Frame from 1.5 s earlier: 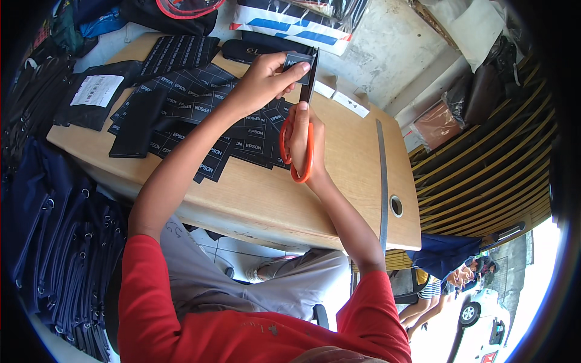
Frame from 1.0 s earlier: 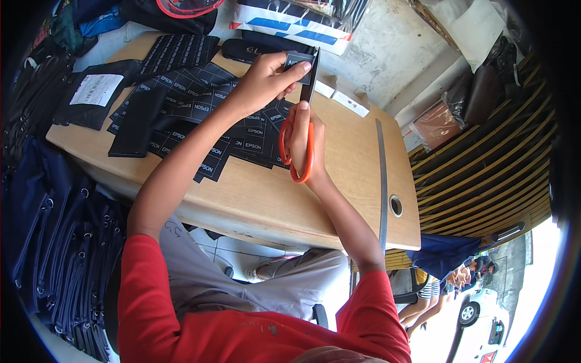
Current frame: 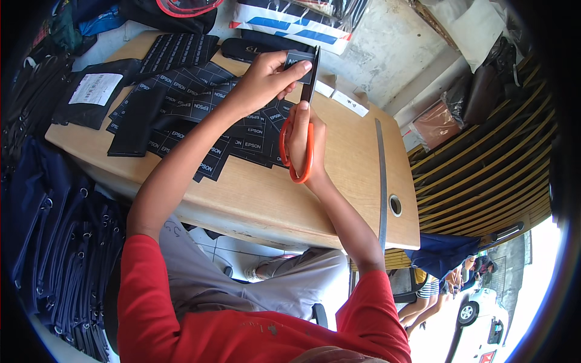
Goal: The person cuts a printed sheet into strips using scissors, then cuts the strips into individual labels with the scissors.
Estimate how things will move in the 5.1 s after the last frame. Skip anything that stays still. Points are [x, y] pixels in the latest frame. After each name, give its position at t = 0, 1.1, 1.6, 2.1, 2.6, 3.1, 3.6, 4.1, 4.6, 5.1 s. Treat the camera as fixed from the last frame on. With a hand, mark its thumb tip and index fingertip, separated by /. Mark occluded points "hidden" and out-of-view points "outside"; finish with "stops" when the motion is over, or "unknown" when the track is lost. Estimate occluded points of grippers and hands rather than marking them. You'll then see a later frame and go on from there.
orange-handled scissors: [304, 103] [337, 100] [329, 99] [338, 101] [337, 102] [300, 102] stops
small black printed label piece: [300, 63] [301, 93] [297, 92] [304, 85] [307, 84] [291, 56] [296, 59] [299, 64] stops
left hand: [309, 66]/[303, 78] [311, 101]/[308, 98] [302, 100]/[304, 92] [308, 93]/[308, 96] [311, 89]/[309, 97] [294, 61]/[289, 72] [299, 64]/[289, 73] [301, 70]/[295, 75] [306, 71]/[295, 81] [306, 70]/[293, 81]
right hand: [304, 101]/[288, 126] [337, 90]/[318, 90] [309, 99]/[322, 85] [317, 98]/[328, 87] [318, 96]/[326, 88] [302, 95]/[286, 113] stops

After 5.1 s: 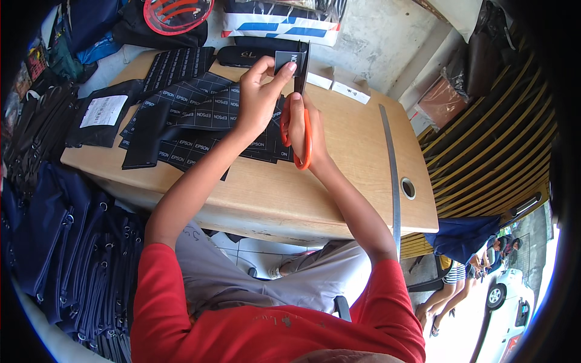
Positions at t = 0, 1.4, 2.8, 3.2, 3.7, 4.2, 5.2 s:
left hand: [293, 66]/[283, 78] [294, 65]/[281, 77] [298, 69]/[295, 72] [299, 70]/[292, 75] [292, 66]/[288, 78] [293, 65]/[288, 78] [293, 65]/[289, 71]

